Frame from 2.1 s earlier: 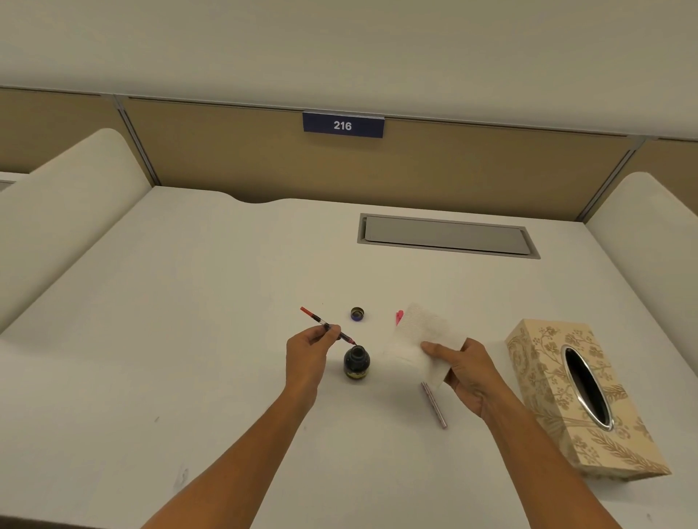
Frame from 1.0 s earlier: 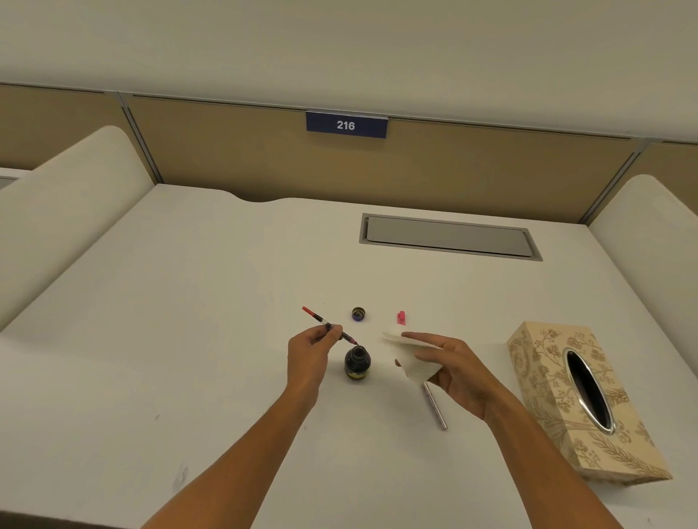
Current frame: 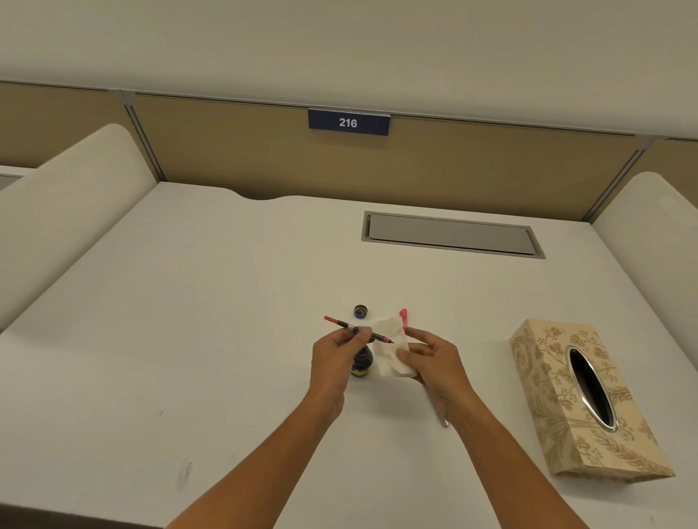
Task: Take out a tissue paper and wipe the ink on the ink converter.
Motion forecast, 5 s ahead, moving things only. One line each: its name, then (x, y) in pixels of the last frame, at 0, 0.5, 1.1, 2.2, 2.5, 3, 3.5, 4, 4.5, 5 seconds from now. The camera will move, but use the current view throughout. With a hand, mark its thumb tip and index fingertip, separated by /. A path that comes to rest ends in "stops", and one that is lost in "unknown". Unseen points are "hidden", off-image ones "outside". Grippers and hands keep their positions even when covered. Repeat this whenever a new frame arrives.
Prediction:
white tissue paper: (392, 348) (391, 341) (391, 339) (406, 329) (413, 331) (388, 338) (388, 337) (396, 341) (407, 335) (398, 340)
left hand: (370, 328)/(373, 332) (368, 334)/(367, 332) (367, 339)/(366, 333) (371, 334)/(370, 329) (363, 329)/(361, 323) (365, 333)/(364, 326) (366, 335)/(365, 327) (376, 338)/(376, 332) (364, 330)/(364, 328) (368, 331)/(367, 333)
right hand: (397, 354)/(401, 329) (399, 353)/(393, 337) (402, 351)/(394, 335) (403, 341)/(403, 330) (417, 341)/(411, 335) (400, 341)/(396, 326) (395, 356)/(393, 328) (402, 340)/(398, 333) (410, 339)/(405, 329) (397, 343)/(392, 333)

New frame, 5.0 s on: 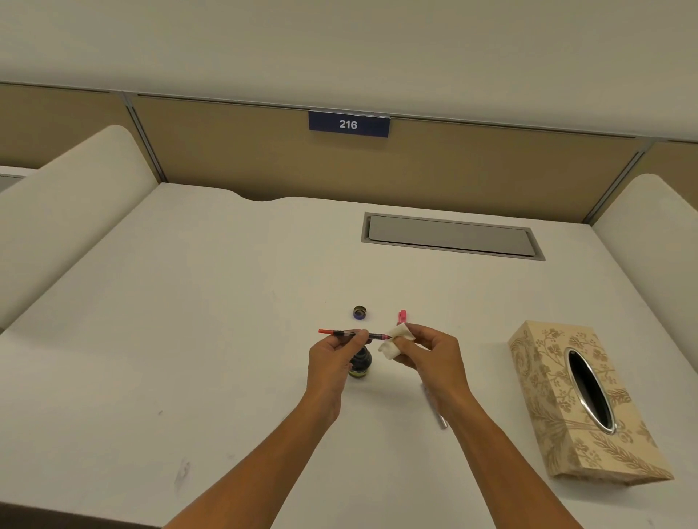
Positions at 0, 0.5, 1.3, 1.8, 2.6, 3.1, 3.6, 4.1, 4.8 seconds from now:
pen nib section with red-tipped ink converter: (354, 334) (355, 335) (360, 340) (363, 339) (349, 330) (349, 332) (356, 334) (369, 337) (368, 334)
left hand: (366, 332)/(366, 334) (365, 336)/(363, 330) (371, 342)/(370, 335) (373, 340)/(371, 334) (361, 330)/(359, 326) (360, 332)/(358, 329) (368, 338)/(368, 333) (379, 340)/(381, 335) (378, 335)/(383, 329)
right hand: (395, 344)/(391, 334) (400, 339)/(398, 321) (395, 343)/(397, 333) (397, 341)/(397, 337) (406, 345)/(407, 325) (401, 339)/(401, 329) (395, 345)/(395, 330) (380, 341)/(385, 335) (367, 344)/(362, 334)

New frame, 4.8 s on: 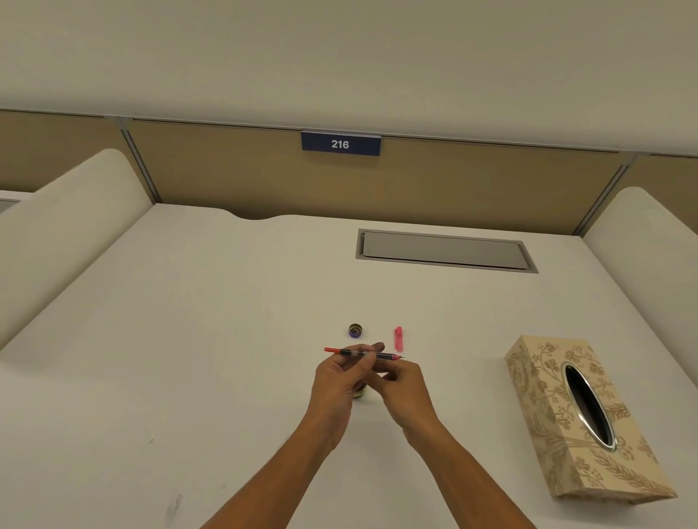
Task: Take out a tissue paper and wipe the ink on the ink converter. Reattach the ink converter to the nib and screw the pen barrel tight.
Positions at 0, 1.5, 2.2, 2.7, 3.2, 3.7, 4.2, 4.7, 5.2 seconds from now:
pen nib section with red-tipped ink converter: (363, 353) (336, 369) (357, 398) (360, 397) (358, 393) (363, 393) stops
white tissue paper: hidden hidden (305, 386) (305, 375) (303, 372) (313, 369) (314, 372) (327, 375) hidden
silver pen barrel: hidden (427, 411) (413, 396) (416, 399) (419, 393) (408, 394) (411, 391) (401, 398) (402, 395)
left hand: (372, 354)/(378, 349) (342, 376)/(338, 374) (348, 404)/(355, 396) (351, 400)/(355, 392) (347, 396)/(352, 388) (356, 395)/(363, 387) (358, 389)/(361, 388) (374, 400)/(371, 388) (362, 384)/(366, 392)
right hand: (362, 364)/(357, 354) (419, 413)/(433, 404) (410, 399)/(411, 394) (409, 402)/(410, 393) (414, 398)/(414, 390) (401, 400)/(402, 390) (404, 397)/(404, 387) (394, 404)/(394, 394) (395, 399)/(396, 390)

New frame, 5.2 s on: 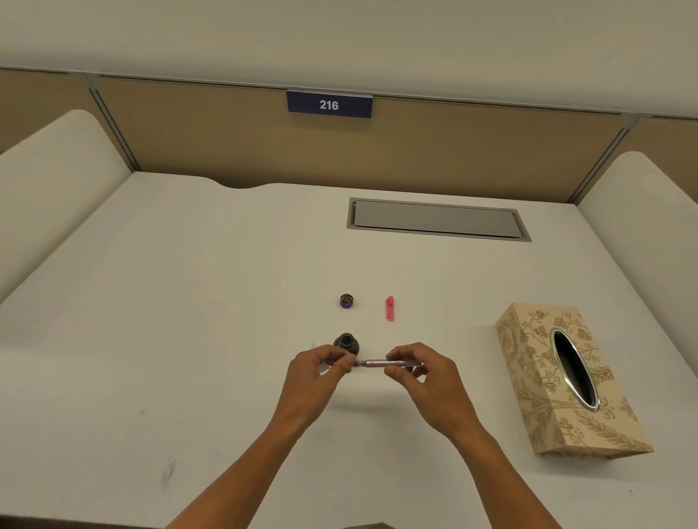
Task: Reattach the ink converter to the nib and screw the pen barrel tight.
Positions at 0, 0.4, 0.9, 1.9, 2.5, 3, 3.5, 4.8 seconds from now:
left hand: (353, 354)/(357, 361) (357, 363)/(359, 361) (353, 349)/(356, 361) (357, 358)/(358, 355) (359, 369)/(357, 357) (359, 358)/(364, 362) stops
right hand: (386, 368)/(387, 358) (389, 360)/(386, 369) (392, 357)/(386, 372) (396, 367)/(393, 361) (391, 370)/(393, 358) (399, 366)/(396, 359) (397, 360)/(395, 382) (393, 365)/(394, 353)

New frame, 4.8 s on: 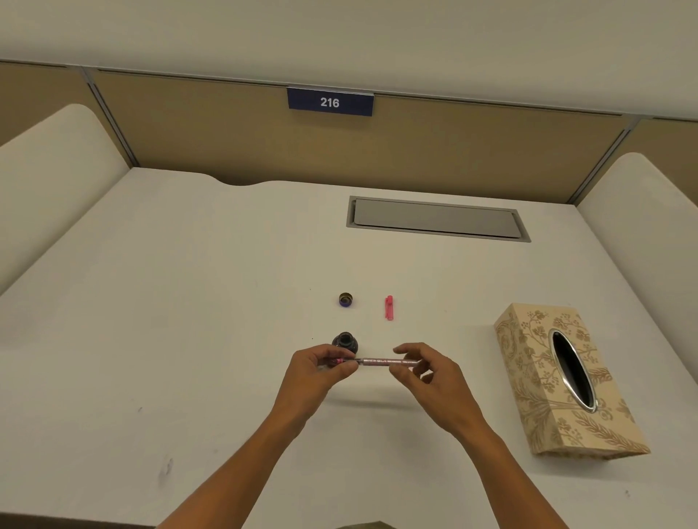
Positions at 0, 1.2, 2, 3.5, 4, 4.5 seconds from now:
pen nib section with red-tipped ink converter: (354, 361) (356, 362) (357, 361) (355, 377) (361, 371) (394, 350)
silver pen barrel: (389, 362) (388, 361) (389, 362) (389, 384) (391, 386) (405, 371)
left hand: (358, 362)/(357, 357) (357, 354)/(362, 359) (356, 357)/(360, 356) (357, 371)/(353, 362) (359, 360)/(350, 345) (323, 364)/(344, 357)
right hand: (392, 364)/(393, 353) (394, 362)/(391, 357) (392, 366)/(389, 360) (385, 385)/(381, 374) (387, 389)/(385, 383) (408, 379)/(407, 376)

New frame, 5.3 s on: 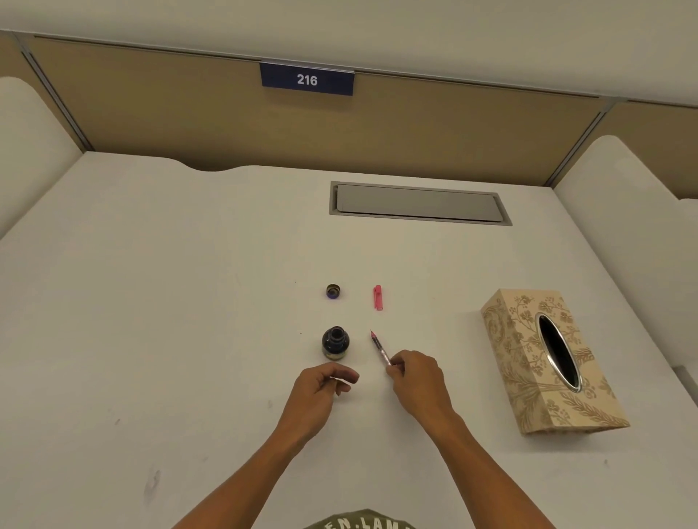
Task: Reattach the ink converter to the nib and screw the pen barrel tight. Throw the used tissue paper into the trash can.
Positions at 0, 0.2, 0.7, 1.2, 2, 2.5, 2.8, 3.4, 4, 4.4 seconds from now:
white tissue paper: hidden hidden hidden hidden hidden (366, 380) (361, 384) (358, 403) (402, 432) (478, 482)
left hand: (327, 383)/(358, 380) (325, 381)/(356, 378) (325, 381)/(356, 378) (327, 380)/(358, 378) (356, 376)/(388, 366) (372, 387)/(378, 333) (370, 389)/(377, 331) (359, 409)/(385, 359) (408, 437)/(424, 395) (476, 455)/(478, 416)
right hand: (392, 363)/(392, 363) (391, 363)/(392, 363) (390, 362)/(391, 363) (389, 361)/(393, 363) (401, 359)/(405, 347) (377, 382)/(375, 366) (367, 393)/(362, 371) (352, 414)/(353, 394) (402, 437)/(397, 431) (485, 476)/(482, 468)

